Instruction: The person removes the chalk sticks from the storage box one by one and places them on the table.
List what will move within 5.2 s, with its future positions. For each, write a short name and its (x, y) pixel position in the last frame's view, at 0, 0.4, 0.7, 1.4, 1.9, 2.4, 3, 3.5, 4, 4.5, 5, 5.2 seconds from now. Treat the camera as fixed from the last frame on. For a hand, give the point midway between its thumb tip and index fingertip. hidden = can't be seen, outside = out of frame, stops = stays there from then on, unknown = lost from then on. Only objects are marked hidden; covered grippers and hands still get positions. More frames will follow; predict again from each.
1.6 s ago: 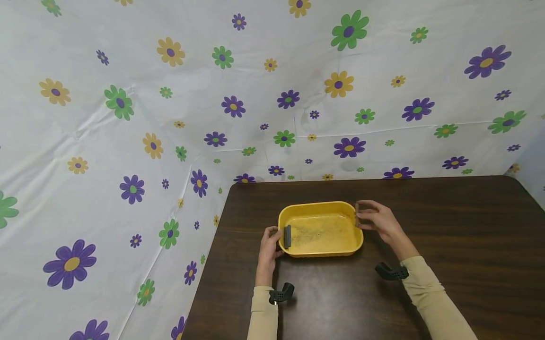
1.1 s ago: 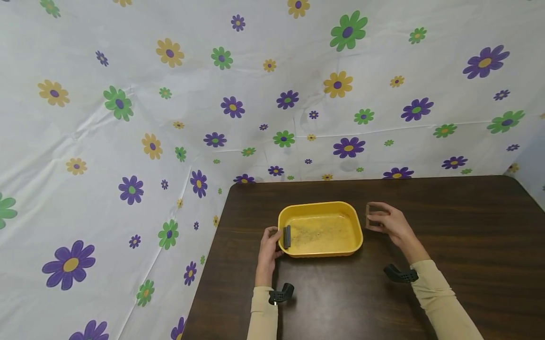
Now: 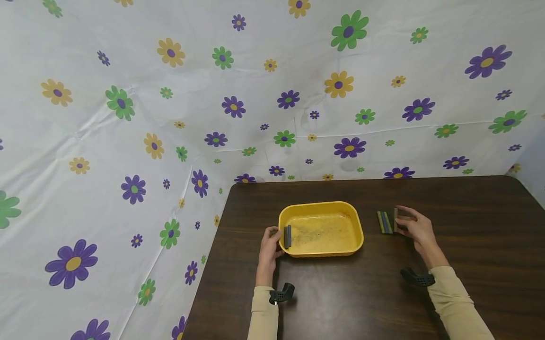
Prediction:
right hand: (397, 212) (404, 217) (403, 216) (407, 214) (398, 206) (384, 199) (361, 198) (339, 202) (332, 206) (325, 212) (315, 218) (311, 219)

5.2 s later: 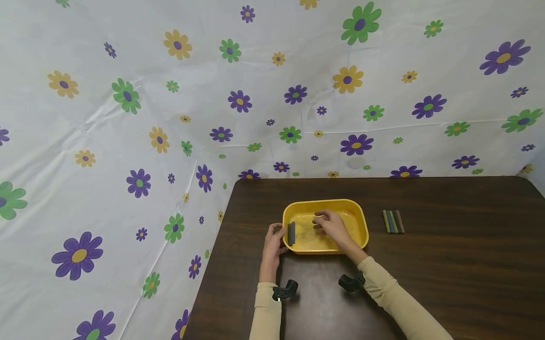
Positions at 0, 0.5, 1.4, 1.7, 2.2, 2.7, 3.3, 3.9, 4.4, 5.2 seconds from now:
black chalk stick: (294, 232) (294, 232) (294, 232) (293, 232) (294, 233) (294, 233) (298, 234) (301, 229) (313, 222) (336, 215)
right hand: (316, 217) (303, 224) (295, 226) (294, 227) (292, 231) (292, 232) (295, 229) (300, 225) (312, 216) (336, 208)

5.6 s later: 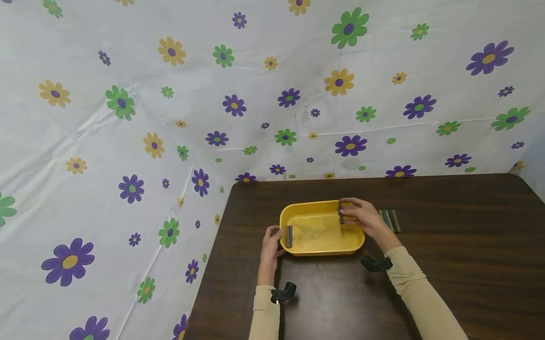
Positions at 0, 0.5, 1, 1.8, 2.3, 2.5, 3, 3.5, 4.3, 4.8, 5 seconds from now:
black chalk stick: (341, 212) (350, 210) (361, 210) (387, 217) (398, 219) stops
right hand: (342, 206) (352, 203) (363, 202) (387, 205) (399, 208) (403, 209) (405, 214) (408, 216) (415, 213) (413, 208) (411, 205)

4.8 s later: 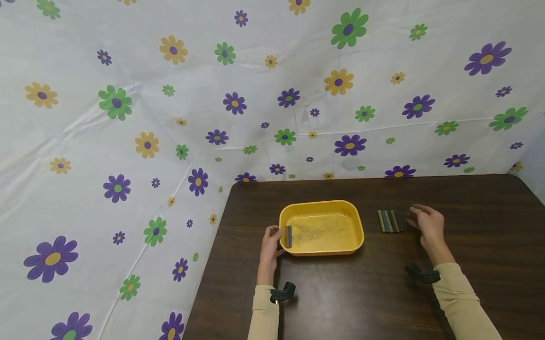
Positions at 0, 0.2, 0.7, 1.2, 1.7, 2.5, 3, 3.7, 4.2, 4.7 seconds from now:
right hand: (413, 207) (410, 204) (399, 201) (384, 200) (364, 203) (328, 207) (310, 214) (297, 224) (291, 226) (288, 228)

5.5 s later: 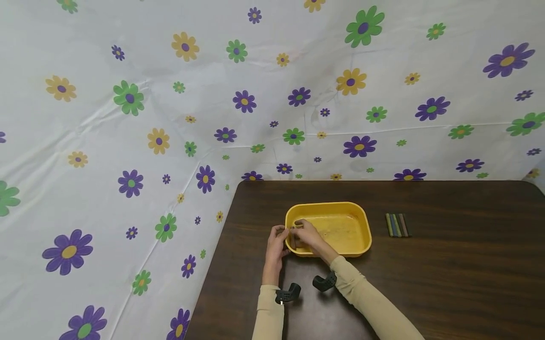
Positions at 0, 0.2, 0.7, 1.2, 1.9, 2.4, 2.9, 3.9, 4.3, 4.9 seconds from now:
tan chalk stick: (293, 238) (293, 238) (293, 237) (296, 236) (301, 231) (307, 224) (323, 215) (359, 207) (375, 209) (401, 214)
dark blue chalk stick: hidden hidden hidden (292, 236) (299, 234) (306, 233) stops
right hand: (292, 229) (293, 230) (293, 233) (293, 233) (298, 226) (305, 218) (321, 210) (361, 201) (378, 202) (402, 206)

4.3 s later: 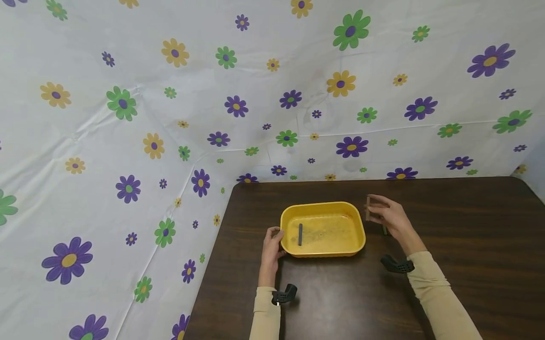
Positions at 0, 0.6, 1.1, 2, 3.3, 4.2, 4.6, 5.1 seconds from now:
tan chalk stick: (368, 208) (393, 213) (405, 218) stops
right hand: (371, 201) (394, 205) (407, 211) (411, 215) (414, 206) (381, 199) (367, 201) (348, 205)

